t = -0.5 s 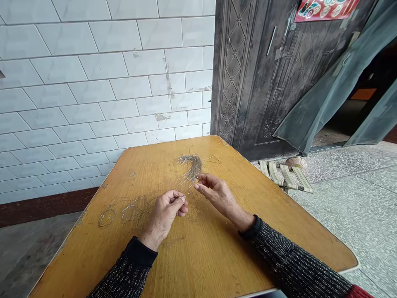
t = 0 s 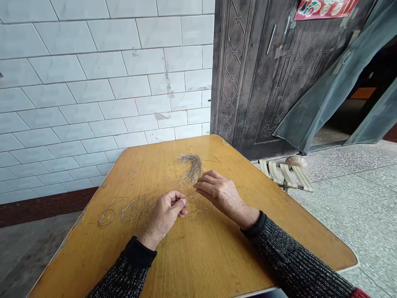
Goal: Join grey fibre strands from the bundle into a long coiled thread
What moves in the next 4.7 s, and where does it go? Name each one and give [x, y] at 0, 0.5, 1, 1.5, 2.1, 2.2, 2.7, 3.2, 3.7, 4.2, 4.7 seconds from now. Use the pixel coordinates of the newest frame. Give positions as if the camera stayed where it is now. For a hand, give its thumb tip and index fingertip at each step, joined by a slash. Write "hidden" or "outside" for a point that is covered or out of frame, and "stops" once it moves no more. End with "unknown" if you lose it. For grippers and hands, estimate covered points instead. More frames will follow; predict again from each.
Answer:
right hand: [197, 189]/[195, 189] [200, 187]/[201, 192] [206, 183]/[206, 190] [194, 194]/[186, 185] [187, 197]/[188, 193] [189, 196]/[189, 198] [196, 197]/[191, 198] [194, 194]/[193, 197] [196, 199]/[196, 203] stops

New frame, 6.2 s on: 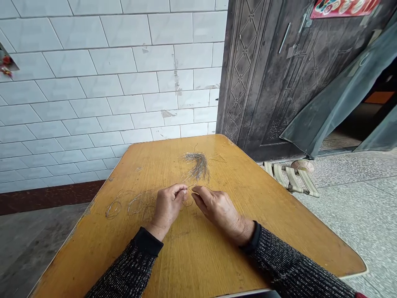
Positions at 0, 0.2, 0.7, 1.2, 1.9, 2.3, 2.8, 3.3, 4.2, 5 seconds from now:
coiled grey fibre thread: [190, 197] [192, 195] [194, 198] [197, 202] [197, 200] [196, 200] [194, 199] [194, 199] [191, 195] [193, 194]
left hand: [186, 190]/[189, 192] [183, 191]/[185, 189] [193, 195]/[194, 196] [194, 200]/[194, 204] [192, 198]/[194, 193] [190, 199]/[196, 198] [187, 199]/[192, 199] [191, 200]/[192, 198] [190, 190]/[187, 192] [187, 186]/[189, 189]
right hand: [193, 196]/[192, 194] [206, 190]/[201, 189] [196, 193]/[198, 196] [198, 195]/[196, 200] [201, 193]/[199, 198] [201, 195]/[197, 201] [199, 194]/[195, 194] [200, 191]/[200, 196] [202, 186]/[201, 180] [197, 186]/[203, 198]

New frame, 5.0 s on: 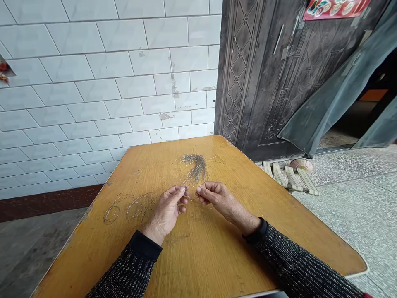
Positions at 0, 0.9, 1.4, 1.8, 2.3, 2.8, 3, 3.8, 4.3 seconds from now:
coiled grey fibre thread: [192, 196] [191, 198] [190, 199] [190, 200] [190, 199] [191, 197] [197, 201] [202, 206] [204, 203]
left hand: [186, 189]/[188, 191] [186, 191]/[185, 191] [187, 192]/[184, 194] [188, 192]/[185, 196] [184, 192]/[183, 193] [185, 195]/[184, 196] [193, 199]/[191, 202] [197, 205]/[194, 209] [196, 203]/[191, 206]
right hand: [195, 188]/[202, 200] [191, 202]/[191, 198] [192, 199]/[190, 205] [192, 197]/[193, 207] [193, 196]/[192, 200] [198, 198]/[193, 197] [200, 191]/[196, 186] [200, 189]/[198, 191] [202, 183]/[203, 190]

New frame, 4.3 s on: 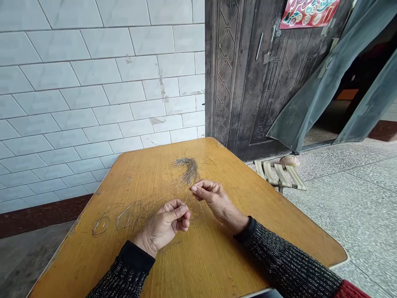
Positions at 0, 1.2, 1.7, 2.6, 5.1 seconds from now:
coiled grey fibre thread: [194, 208] [191, 207] [187, 202] [180, 212] hidden
bundle of grey fibre strands: [190, 167] [190, 167] [190, 167] [190, 167] [203, 167]
left hand: [187, 208]/[182, 212] [185, 207]/[182, 211] [179, 201]/[180, 200] [162, 196]/[167, 194] [165, 207]/[178, 205]
right hand: [192, 188]/[194, 194] [216, 166]/[212, 173] [189, 195]/[196, 201] [183, 206]/[188, 211] [216, 166]/[218, 171]

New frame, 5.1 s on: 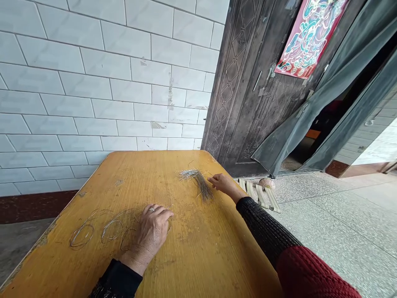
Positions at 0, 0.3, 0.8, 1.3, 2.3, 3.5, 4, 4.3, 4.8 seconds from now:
single grey fibre strand: hidden [209, 176] [205, 175] [200, 172] [178, 217] [180, 206] [179, 208] [179, 206] [175, 202]
left hand: [161, 219]/[174, 218] [162, 218]/[174, 219] [163, 219]/[175, 220] [163, 220]/[175, 222] [171, 207]/[173, 199] [161, 200]/[164, 200] [161, 202]/[164, 202] [163, 202]/[165, 202] [172, 208]/[175, 205]
right hand: [211, 181]/[212, 186] [213, 179]/[210, 179] [207, 175]/[208, 180] [202, 174]/[203, 177] [178, 222]/[179, 228] unknown

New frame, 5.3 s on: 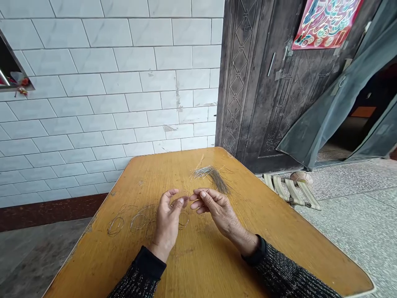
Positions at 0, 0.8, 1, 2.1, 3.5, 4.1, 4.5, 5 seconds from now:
single grey fibre strand: [193, 190] [186, 193] [187, 196] [194, 195] [200, 202] [191, 202] [188, 198] [189, 201]
right hand: [201, 192]/[193, 195] [200, 202]/[193, 208] [205, 193]/[203, 193] [203, 207]/[192, 203] [199, 207]/[199, 209] [198, 203]/[199, 208] [201, 200]/[196, 204] [199, 201]/[197, 205]

